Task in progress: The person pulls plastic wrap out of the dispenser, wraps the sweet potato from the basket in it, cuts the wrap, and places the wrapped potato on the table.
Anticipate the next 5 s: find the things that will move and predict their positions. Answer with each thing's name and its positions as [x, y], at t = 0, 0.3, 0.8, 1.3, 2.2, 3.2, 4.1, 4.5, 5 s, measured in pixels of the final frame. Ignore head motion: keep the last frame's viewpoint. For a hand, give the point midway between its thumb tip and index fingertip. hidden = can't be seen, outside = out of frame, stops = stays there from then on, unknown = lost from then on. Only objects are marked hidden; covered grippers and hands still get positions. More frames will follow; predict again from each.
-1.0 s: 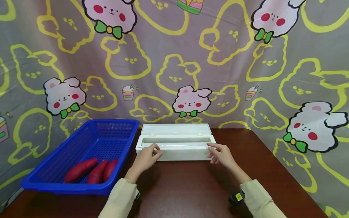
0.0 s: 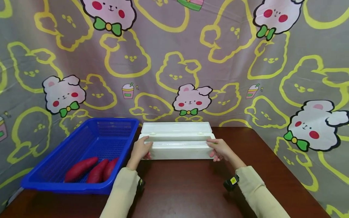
clear plastic wrap sheet: [178, 144] [177, 144] [177, 143] [177, 143] [178, 141] [178, 138] [178, 136] stops
left hand: [150, 140] [149, 143] [150, 144] [149, 141] [150, 138] [150, 133] [150, 128] [149, 125] [149, 122]
right hand: [207, 143] [206, 144] [207, 143] [207, 140] [206, 135] [207, 131] [208, 127] [208, 125] [209, 123]

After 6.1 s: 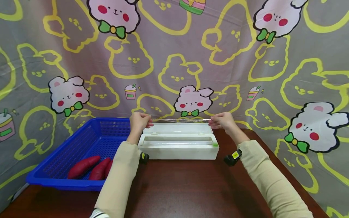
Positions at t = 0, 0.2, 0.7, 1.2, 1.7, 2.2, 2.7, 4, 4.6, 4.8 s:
clear plastic wrap sheet: [179, 130] [179, 130] [180, 128] [179, 126] [180, 124] [180, 122] [180, 121] [180, 117] stops
left hand: [151, 116] [150, 115] [149, 113] [149, 110] [149, 107] [148, 103] [148, 100] [147, 92] [146, 88] [146, 87]
right hand: [211, 118] [211, 117] [212, 114] [212, 111] [213, 108] [214, 104] [214, 101] [216, 92] [217, 88] [218, 87]

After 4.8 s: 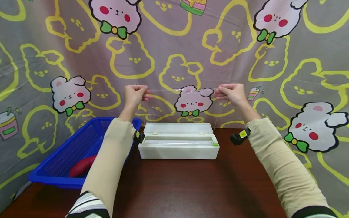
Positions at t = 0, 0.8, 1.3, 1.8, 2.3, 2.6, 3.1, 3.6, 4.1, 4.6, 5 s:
clear plastic wrap sheet: [181, 114] [182, 119] [182, 131] [182, 155] [182, 177] [183, 184] stops
left hand: [147, 87] [144, 99] [139, 119] [139, 161] [140, 188] [143, 199] [144, 206] [146, 206] [143, 201] [135, 184] [124, 168]
right hand: [218, 87] [224, 98] [229, 121] [236, 155] [233, 183] [232, 195] [224, 204] [221, 204] stops

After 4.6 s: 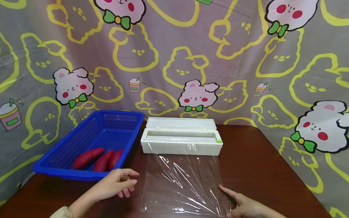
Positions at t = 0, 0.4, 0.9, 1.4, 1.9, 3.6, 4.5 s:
red sweet potato: [88, 157] [88, 157] [88, 157] [88, 157] [88, 157] [88, 157] [103, 137]
left hand: [138, 180] [126, 163] [107, 151] [96, 148] [89, 147] [85, 156] [99, 137]

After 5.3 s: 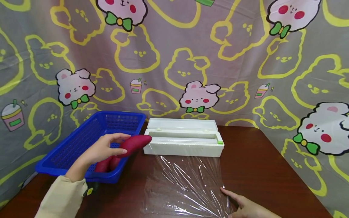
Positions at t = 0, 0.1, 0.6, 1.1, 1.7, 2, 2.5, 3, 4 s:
red sweet potato: [133, 145] [139, 147] [163, 160] [180, 177] [185, 187] [185, 190] [186, 196] stops
left hand: [128, 144] [134, 146] [158, 159] [176, 175] [180, 184] [181, 187] [177, 184] [145, 217] [147, 212]
right hand: [225, 204] [225, 204] [225, 204] [224, 204] [225, 204] [224, 205] [227, 198] [228, 214] [228, 208]

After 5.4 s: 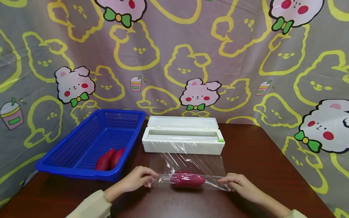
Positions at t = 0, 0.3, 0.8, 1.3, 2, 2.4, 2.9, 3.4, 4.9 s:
clear plastic wrap sheet: [187, 168] [187, 165] [187, 163] [187, 160] [186, 157] [187, 158] [187, 154] [186, 149] [186, 156]
red sweet potato: [187, 180] [188, 175] [187, 172] [188, 165] [187, 159] [188, 161] [187, 156] [187, 149] [186, 158]
left hand: [155, 178] [159, 178] [159, 174] [160, 163] [163, 155] [169, 165] [168, 158] [170, 147] [174, 157]
right hand: [223, 183] [218, 186] [215, 175] [218, 165] [209, 156] [207, 159] [206, 156] [202, 149] [198, 161]

